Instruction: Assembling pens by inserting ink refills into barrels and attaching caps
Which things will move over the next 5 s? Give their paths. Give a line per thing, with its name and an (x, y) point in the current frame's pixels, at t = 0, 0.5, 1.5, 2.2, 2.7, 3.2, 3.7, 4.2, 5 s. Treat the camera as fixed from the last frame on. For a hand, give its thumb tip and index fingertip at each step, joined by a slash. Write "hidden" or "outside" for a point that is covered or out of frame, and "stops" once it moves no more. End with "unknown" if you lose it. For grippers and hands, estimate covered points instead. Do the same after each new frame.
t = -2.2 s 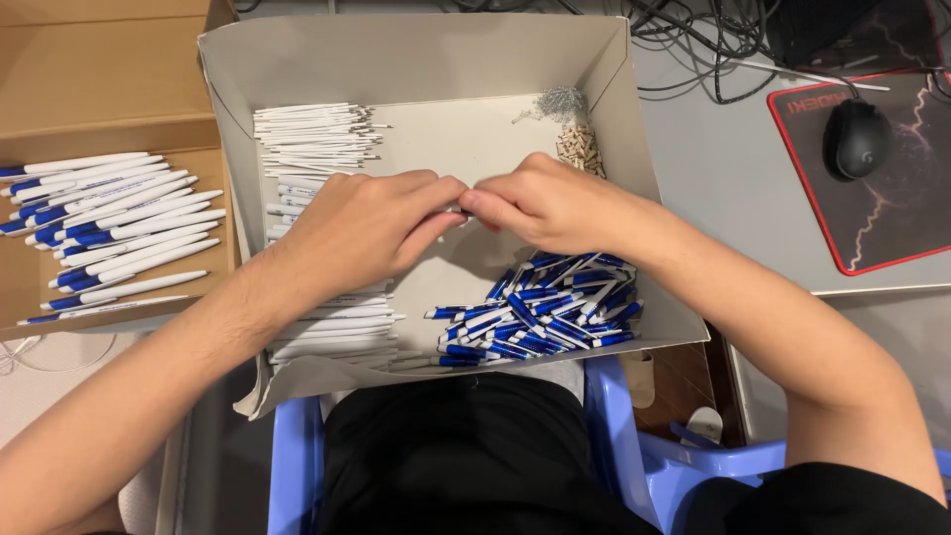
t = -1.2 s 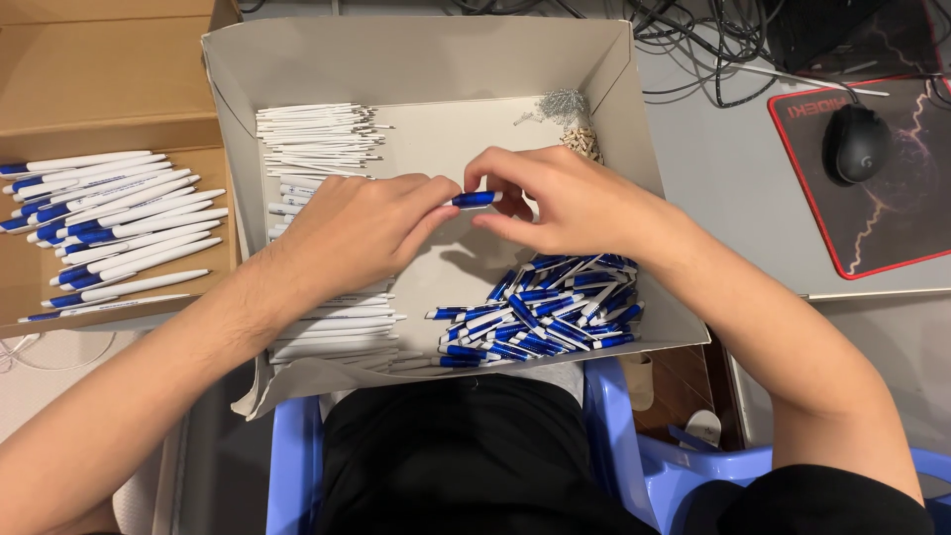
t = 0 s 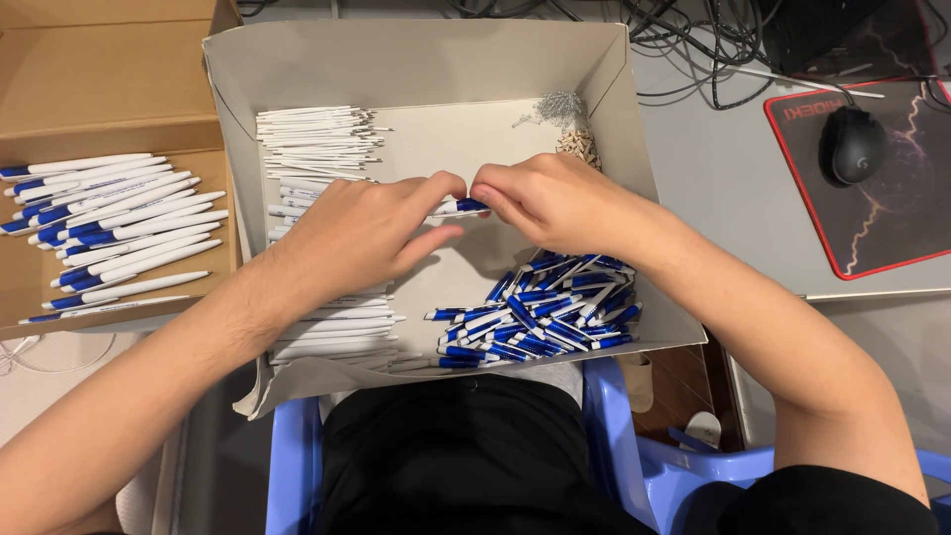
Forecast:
white pen with blue cap: (449, 207) (454, 206) (461, 215) (449, 217) (449, 215) (448, 217) (441, 213) (466, 227) (67, 136)
left hand: (450, 230)/(448, 204) (447, 213)/(442, 218) (446, 217)/(444, 221) (444, 230)/(442, 221) (447, 227)/(449, 208) (448, 231)/(441, 220) (446, 228)/(453, 196) (449, 237)/(463, 205) outside/(55, 211)
right hand: (481, 190)/(493, 213) (478, 210)/(486, 208) (479, 206)/(495, 222) (478, 212)/(492, 223) (482, 203)/(495, 219) (480, 212)/(496, 227) (484, 208)/(493, 224) (492, 231)/(524, 243) (553, 273)/(558, 255)

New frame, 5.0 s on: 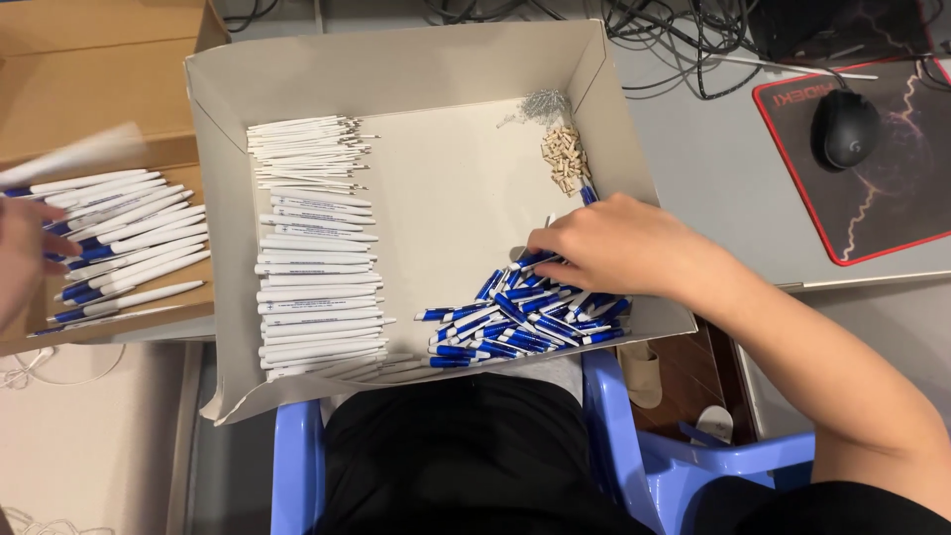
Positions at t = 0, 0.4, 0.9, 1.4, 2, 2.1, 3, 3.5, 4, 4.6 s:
thin white ink refill: hidden hidden hidden hidden hidden hidden (362, 195) (357, 176) (355, 167) (371, 263)
small metal spring: hidden hidden hidden hidden hidden hidden hidden hidden (475, 131) (476, 213)
left hand: (8, 197)/(63, 229) (113, 237)/(92, 216) (295, 197)/(299, 181) (324, 189)/(330, 191) (332, 191)/(334, 190) (335, 191)/(336, 191) (356, 200)/(360, 199) (355, 181)/(358, 178) (363, 181)/(367, 171) (373, 273)/(374, 270)
right hand: (540, 271)/(546, 252) (546, 267)/(553, 256) (551, 268)/(553, 257) (548, 258)/(548, 257) (546, 145)/(539, 141) (526, 136)/(522, 124) (527, 130)/(521, 125) (529, 149)/(522, 143) (489, 140)/(480, 134) (501, 219)/(492, 220)

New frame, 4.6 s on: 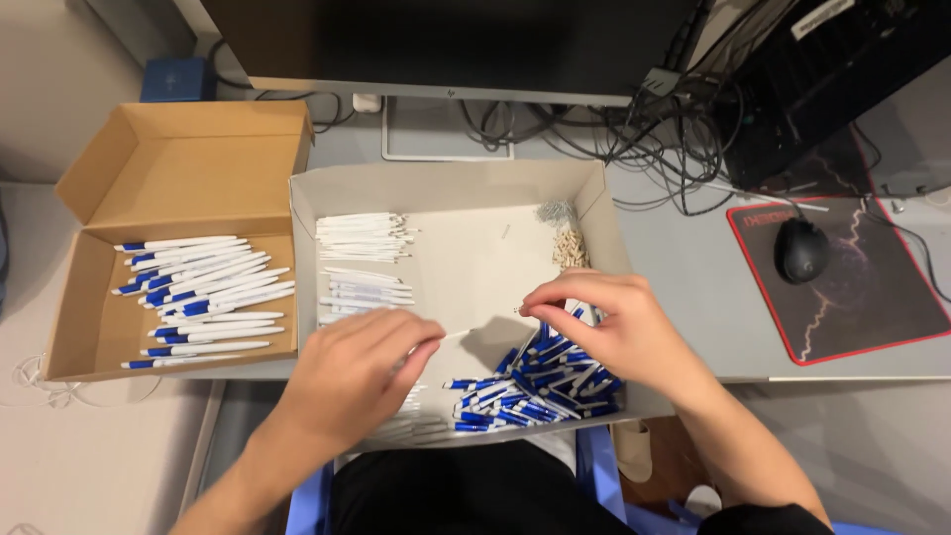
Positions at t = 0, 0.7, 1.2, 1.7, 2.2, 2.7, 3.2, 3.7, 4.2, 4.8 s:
thin white ink refill: (437, 339) (457, 317) (451, 317) (449, 321) (449, 315) (473, 271) (543, 199) (524, 249) (515, 259) (518, 261)
small metal spring: (517, 309) (500, 307) (502, 307) (491, 313) (474, 311) hidden hidden hidden hidden hidden
left hand: (438, 346)/(438, 343) (452, 333)/(462, 318) (444, 334)/(457, 316) (441, 337)/(454, 317) (453, 321)/(475, 308) (467, 294)/(465, 262) (408, 298)/(416, 289) (381, 285)/(397, 278) stops
right hand: (535, 316)/(528, 315) (517, 314)/(511, 313) (516, 312)/(510, 309) (509, 317)/(504, 312) (489, 318)/(482, 315) (502, 239)/(490, 239) (548, 201)/(536, 182) (517, 250)/(502, 252) (508, 261)/(501, 268) (509, 264)/(502, 271)

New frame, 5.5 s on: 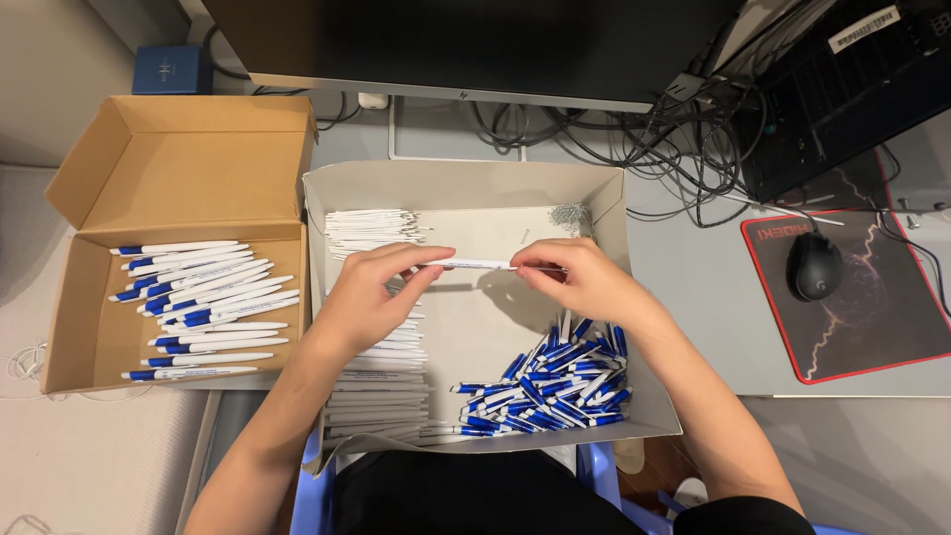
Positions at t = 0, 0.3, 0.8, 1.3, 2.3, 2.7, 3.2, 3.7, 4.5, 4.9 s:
white pen barrel: (465, 263) (462, 262) (466, 269) (461, 264) (459, 260) (461, 262) (467, 280) (447, 275) (445, 281) (432, 272)
left hand: (433, 268)/(454, 256) (432, 268)/(451, 255) (435, 271)/(453, 260) (431, 275)/(450, 262) (432, 272)/(447, 260) (433, 275)/(445, 264) (445, 296)/(454, 283) (442, 294)/(451, 279) (441, 299)/(452, 292) (435, 297)/(440, 294)
right hand: (524, 269)/(509, 270) (525, 264)/(510, 266) (520, 266)/(505, 268) (524, 264)/(510, 265) (522, 261)/(510, 263) (522, 261)/(510, 263) (523, 267)/(503, 257) (539, 240)/(514, 224) (558, 323)/(555, 318) (569, 299)/(571, 300)

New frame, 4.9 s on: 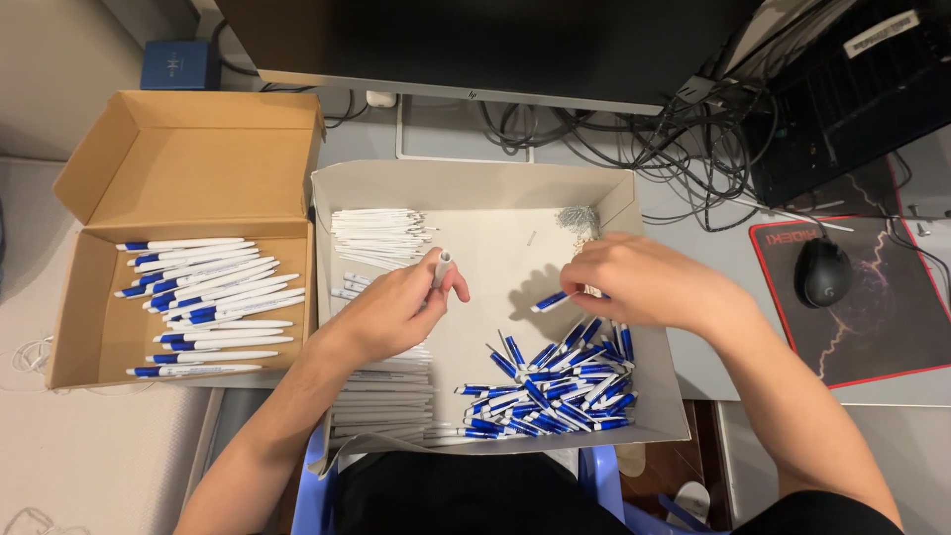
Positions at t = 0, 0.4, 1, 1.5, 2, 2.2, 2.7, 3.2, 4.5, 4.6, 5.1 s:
white pen barrel: (440, 272) (449, 289) (445, 283) (449, 288) (459, 303) (464, 303) (462, 304) (462, 304) (465, 278) (466, 278) (462, 285)
blue pen cap with white clip: (553, 300) (473, 311) (464, 298) (465, 305) (469, 314) (471, 318) (470, 321) (471, 321) (533, 268) (532, 268) (525, 280)
small beige plastic click piece: hidden hidden hidden hidden (510, 294) (496, 305) (477, 320) (477, 320) hidden hidden hidden
left hand: (441, 297)/(447, 294) (473, 329)/(444, 312) (466, 313)/(439, 311) (467, 317)/(440, 316) (461, 322)/(447, 322) (458, 326)/(450, 324) (457, 327)/(453, 325) (456, 329)/(453, 328) (456, 291)/(464, 279) (457, 290)/(466, 280) (458, 293)/(468, 286)
right hand: (576, 301)/(578, 303) (490, 315)/(495, 316) (585, 262)/(582, 255) (575, 263)/(577, 261) (513, 296)/(503, 298) (499, 307)/(487, 306) (483, 317)/(475, 317) (480, 321)/(473, 317) (515, 274)/(513, 266) (513, 276)/(512, 268) (508, 288)/(507, 281)

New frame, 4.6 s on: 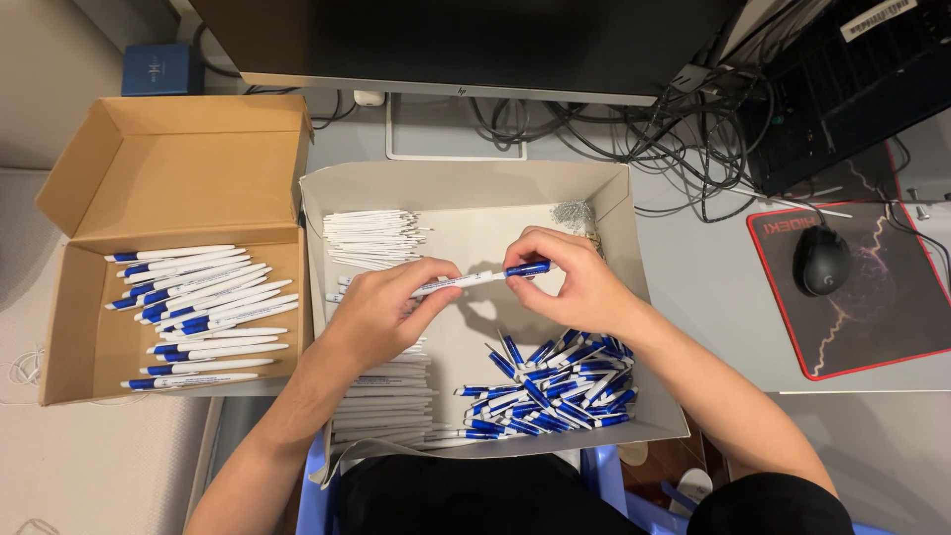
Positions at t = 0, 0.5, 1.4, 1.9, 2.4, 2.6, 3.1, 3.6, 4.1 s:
white pen barrel: (461, 281) (456, 288) (452, 295) (454, 298) (457, 298) (459, 302) (461, 311) (459, 305) (455, 305)
blue pen cap with white clip: (528, 269) (521, 281) (510, 288) (512, 292) (508, 292) (504, 296) (499, 307) (495, 303) (495, 298)
left hand: (452, 293)/(460, 282) (453, 297)/(463, 288) (449, 303)/(458, 291) (449, 305)/(459, 293) (451, 308)/(454, 297) (453, 311)/(454, 301) (469, 325)/(470, 309) (462, 311)/(464, 307) (464, 314)/(467, 301)
right hand: (508, 277)/(507, 270) (504, 289)/(502, 283) (498, 299)/(487, 286) (498, 301)/(485, 290) (495, 301)/(484, 293) (492, 304)/(482, 300) (486, 315)/(486, 318) (482, 318)/(471, 300) (494, 309)/(485, 303)

